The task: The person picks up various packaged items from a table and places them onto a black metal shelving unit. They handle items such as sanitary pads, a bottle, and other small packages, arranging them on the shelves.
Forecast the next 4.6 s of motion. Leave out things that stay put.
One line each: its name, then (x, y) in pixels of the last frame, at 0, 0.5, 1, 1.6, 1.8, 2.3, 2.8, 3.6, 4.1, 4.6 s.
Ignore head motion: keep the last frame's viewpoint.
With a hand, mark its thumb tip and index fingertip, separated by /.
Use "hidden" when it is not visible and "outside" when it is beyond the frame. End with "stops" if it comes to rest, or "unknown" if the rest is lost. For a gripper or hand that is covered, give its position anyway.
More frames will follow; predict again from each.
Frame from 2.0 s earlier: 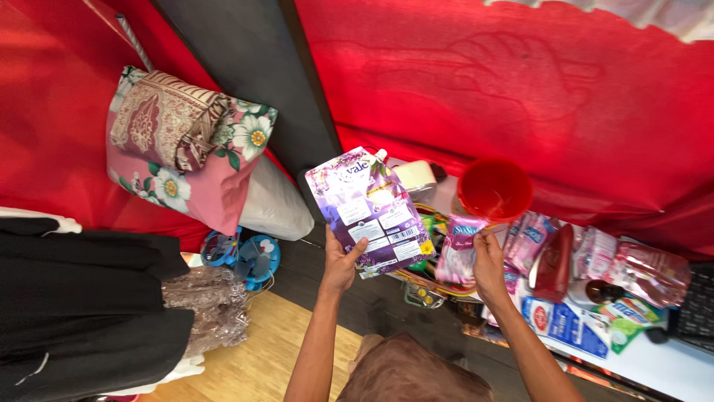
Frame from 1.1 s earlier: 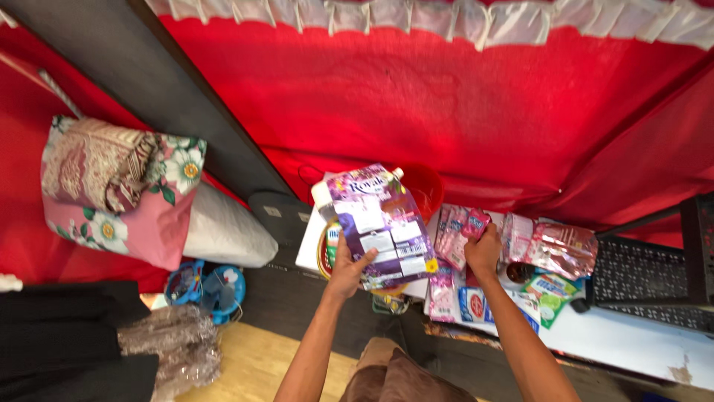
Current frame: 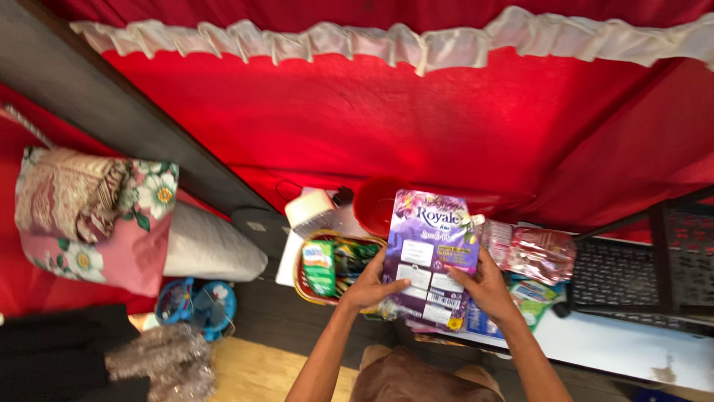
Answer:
purple Royale refill pouch: (431, 258) (542, 263) (554, 263) (535, 265) (540, 267) (531, 257) stops
left hand: (409, 282)/(404, 245) (515, 302)/(493, 272) (530, 306)/(524, 285) (520, 315)/(514, 297) (519, 316)/(513, 299) (407, 338)/(402, 317) (291, 343)/(289, 325) (324, 287)/(321, 275) (326, 267)/(325, 263) (318, 270)/(330, 249)
right hand: (452, 271)/(458, 247) (578, 270)/(594, 250) (581, 270)/(599, 247) (552, 280)/(586, 243) (541, 277)/(581, 248) (470, 325)/(475, 304) (348, 302)/(351, 292) (350, 268)/(352, 267) (355, 267)/(347, 261) (357, 264)/(354, 252)

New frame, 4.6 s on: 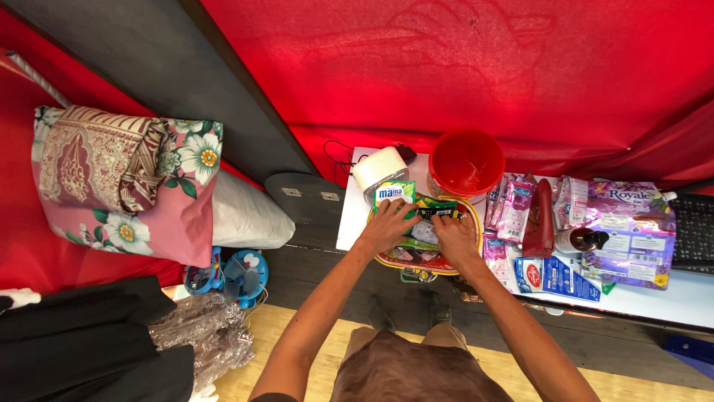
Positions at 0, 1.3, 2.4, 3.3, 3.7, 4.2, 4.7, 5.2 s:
blue SoSoft sachet: hidden (345, 264) (350, 274) (402, 270) (484, 322) (591, 338) (557, 281) (583, 278)
pink and white refill pouch: hidden hidden hidden (457, 234) (520, 297) (612, 311) (650, 250) (620, 232)
left hand: (401, 241)/(418, 219) (325, 270)/(326, 265) (330, 280)/(332, 277) (391, 253)/(395, 244) (492, 267)/(502, 261) (632, 306)/(621, 286) (573, 272)/(567, 272) (595, 268)/(589, 256)
right hand: (442, 235)/(437, 222) (399, 243)/(386, 242) (386, 245)/(386, 233) (504, 226)/(492, 222) (580, 276)/(576, 286) (677, 323)/(669, 317) (700, 265)/(713, 262) (653, 251)/(680, 253)

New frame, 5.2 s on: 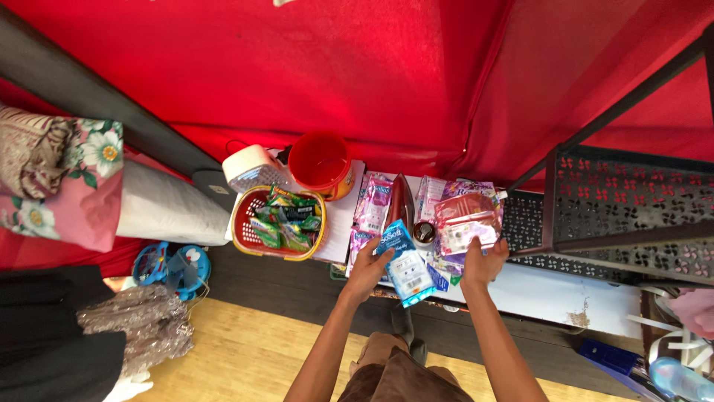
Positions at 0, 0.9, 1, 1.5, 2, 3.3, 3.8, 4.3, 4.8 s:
pink SoSoft sachet: (375, 204) (375, 204) (375, 204) (375, 204) (367, 199) (644, 287) (579, 204) (566, 205) (566, 205)
blue SoSoft sachet: (405, 264) (460, 224) (458, 224) (452, 219) stops
left hand: (391, 251)/(393, 242) (402, 252)/(402, 241) (398, 256)/(398, 246) (368, 225)/(359, 217) (360, 214)/(350, 203) (611, 322)/(609, 296) (562, 209)/(563, 199) (553, 204)/(554, 188) (493, 250)/(487, 235)
right hand: (475, 239)/(501, 241) (472, 231)/(482, 229) (467, 230)/(478, 227) (394, 225)/(404, 221) (384, 217)/(389, 216) (651, 282)/(640, 273) (592, 179)/(582, 176) (558, 210)/(566, 200) (600, 333)/(598, 326)

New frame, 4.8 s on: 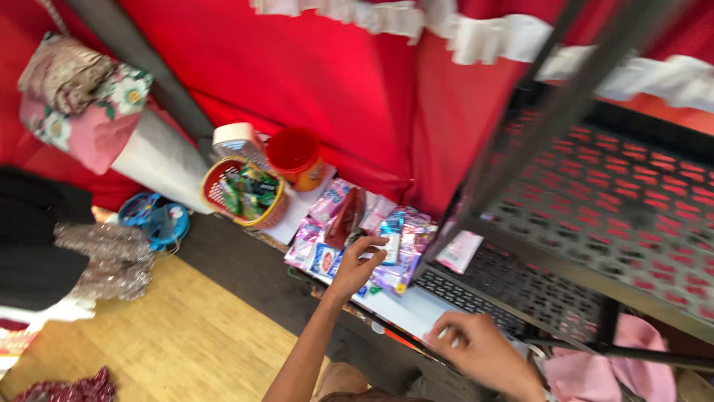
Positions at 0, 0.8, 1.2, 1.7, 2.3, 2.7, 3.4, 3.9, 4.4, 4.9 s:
pink Soft sachet with blue top: hidden (305, 196) (318, 188) (325, 194) (329, 195) (320, 191) (314, 190) (323, 197) (326, 203) (330, 231)
pink Soft sachet with blue top: hidden hidden hidden hidden (322, 190) (312, 186) (303, 176) (310, 197) (297, 197) (291, 206)
left hand: (385, 255)/(387, 243) (292, 223)/(295, 216) (311, 203)/(308, 195) (321, 214)/(308, 198) (321, 210)/(318, 198) (312, 205)/(314, 194) (302, 206)/(304, 187) (305, 183)/(314, 192) (300, 193)/(302, 178) (294, 200)/(293, 183)
right hand: (427, 340)/(433, 338) (308, 227)/(312, 221) (311, 204)/(317, 197) (314, 203)/(320, 200) (313, 211)/(319, 209) (316, 211)/(322, 210) (316, 189)/(324, 187) (324, 193)/(330, 187) (323, 193)/(339, 186) (338, 222)/(344, 209)

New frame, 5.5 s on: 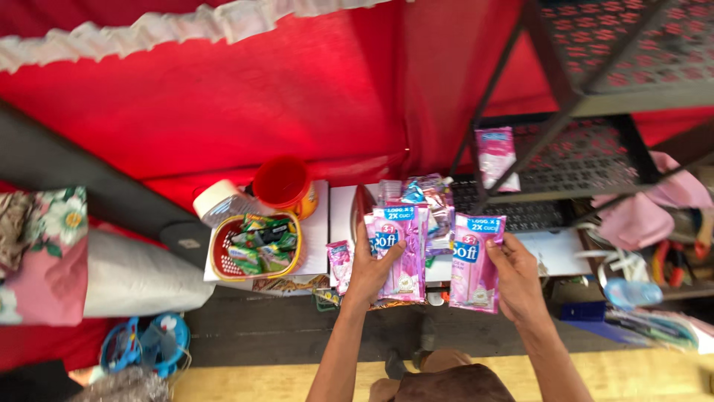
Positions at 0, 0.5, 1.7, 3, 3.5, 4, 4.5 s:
pink Soft sachet with blue top: (476, 262) (581, 210) (542, 168) hidden hidden hidden hidden
pink Soft sachet with blue top: (399, 252) (471, 250) (504, 255) (510, 164) (523, 160) stops
folded strip of pink SoSoft sachets: (376, 243) (445, 243) (475, 253) (555, 252) (549, 258) (596, 252) (689, 257)
left hand: (403, 243)/(376, 214) (477, 239)/(443, 216) (511, 245)/(463, 227) (558, 242)/(508, 230) (555, 259)/(505, 213) (579, 220)/(565, 206) (575, 213)/(571, 215)
right hand: (489, 243)/(481, 234) (601, 191)/(599, 187) (559, 179)/(566, 178) (518, 146)/(524, 136) (564, 207)/(561, 202) (616, 243)/(624, 241) outside

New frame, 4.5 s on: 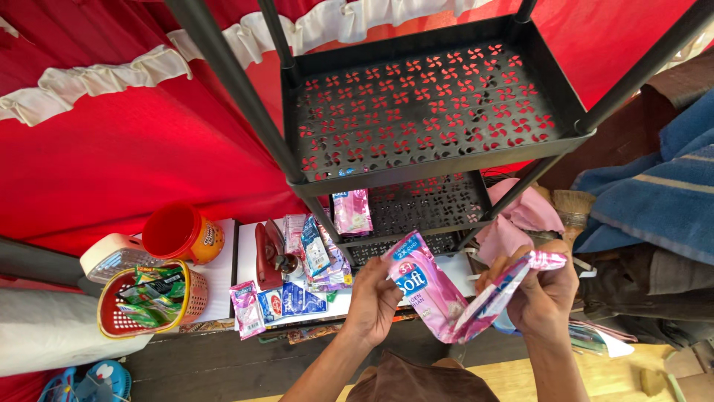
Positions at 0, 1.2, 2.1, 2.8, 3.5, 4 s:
folded strip of pink SoSoft sachets: (460, 301) (487, 275) (467, 270) (393, 196) (397, 198) (388, 202)
left hand: (386, 260)/(389, 260) (440, 264)/(443, 251) (453, 260)/(441, 242) (390, 253)/(392, 247) (432, 234)/(426, 227) (328, 289)/(332, 279)
right hand: (530, 273)/(533, 264) (494, 262)/(482, 256) (471, 258)/(469, 233) (387, 193)/(396, 194) (397, 187)/(404, 166) (379, 258)/(383, 255)

